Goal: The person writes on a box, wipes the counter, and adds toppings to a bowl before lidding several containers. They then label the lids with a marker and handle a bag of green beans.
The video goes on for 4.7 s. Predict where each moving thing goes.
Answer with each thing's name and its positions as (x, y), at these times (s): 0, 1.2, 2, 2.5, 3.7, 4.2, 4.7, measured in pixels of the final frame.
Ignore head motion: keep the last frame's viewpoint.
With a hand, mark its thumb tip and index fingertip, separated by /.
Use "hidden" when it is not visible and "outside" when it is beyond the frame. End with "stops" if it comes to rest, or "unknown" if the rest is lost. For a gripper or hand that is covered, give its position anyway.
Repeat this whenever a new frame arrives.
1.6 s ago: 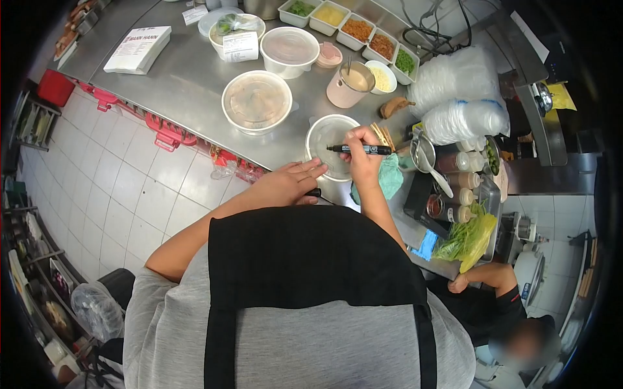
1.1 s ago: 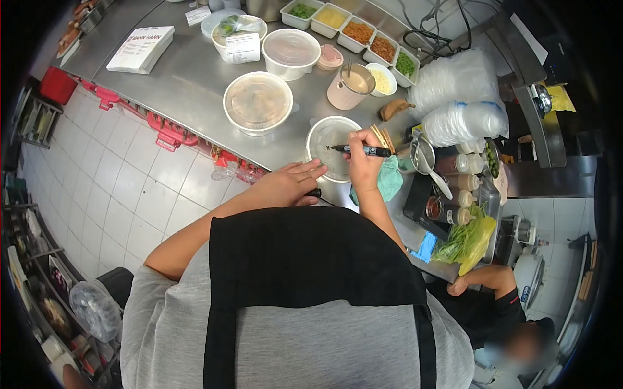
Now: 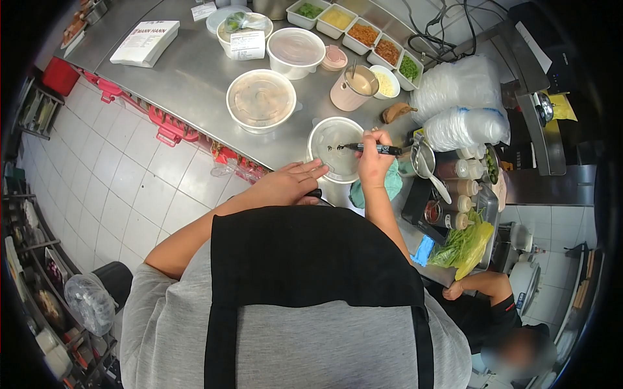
black marker: (371, 148) (382, 150) (388, 151) (352, 161) (294, 117) (302, 117) (307, 114)
black marker cap: (314, 194) (315, 193) (315, 193) (261, 86) (269, 171) stops
lidded white tub of brownish food: (261, 99) (261, 99) (261, 99) (265, 99) (275, 123) stops
left hand: (314, 203)/(310, 189) (316, 204)/(312, 187) (314, 202)/(313, 187) (264, 95)/(265, 75) (270, 178)/(272, 158) stops
right hand: (365, 132)/(367, 142) (377, 134)/(378, 144) (386, 136)/(385, 147) (332, 147)/(333, 145) (279, 120)/(284, 117) (288, 115)/(294, 114) (294, 113)/(300, 112)

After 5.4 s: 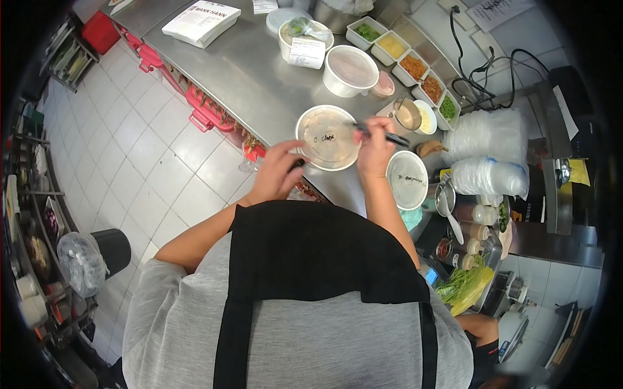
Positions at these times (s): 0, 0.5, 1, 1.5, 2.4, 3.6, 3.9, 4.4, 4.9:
black marker: (382, 134) (431, 165) (459, 199) (394, 133) (350, 116) (363, 116) (359, 116) (367, 115) (366, 115)
black marker cap: (297, 164) (333, 164) (348, 98) (336, 186) (318, 181) stops
lidded white tub of brownish food: (328, 138) (389, 144) (429, 179) stops
lidded white tub of pinkish food: (351, 69) (351, 69) (352, 72) (334, 122) stops
left hand: (303, 171)/(302, 157) (334, 162)/(354, 142) (344, 106)/(341, 98) (332, 191)/(331, 177) (317, 190)/(309, 178) stops
right hand: (374, 118)/(371, 123) (417, 148)/(427, 146) (452, 187)/(459, 181) (382, 125)/(382, 121) (337, 114)/(340, 116) (349, 112)/(352, 114) (348, 113)/(349, 115) (355, 108)/(357, 112) (355, 111)/(357, 114)

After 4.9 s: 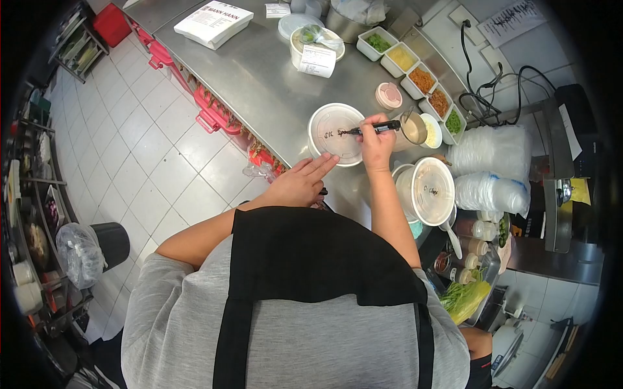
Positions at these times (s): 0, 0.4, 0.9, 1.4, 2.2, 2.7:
black marker: (373, 127) (378, 129) (379, 127) (381, 126) (377, 161) (364, 201)
black marker cap: (323, 192) (324, 192) (324, 192) (324, 191) (331, 172) (327, 197)
left hand: (320, 200)/(311, 190) (321, 200)/(312, 190) (320, 200)/(312, 190) (320, 199)/(310, 189) (337, 183)/(337, 170) (337, 209)/(335, 200)
right hand: (363, 123)/(365, 126) (368, 122)/(370, 125) (370, 120)/(372, 124) (372, 119)/(373, 124) (367, 155)/(371, 157) (367, 199)/(374, 189)

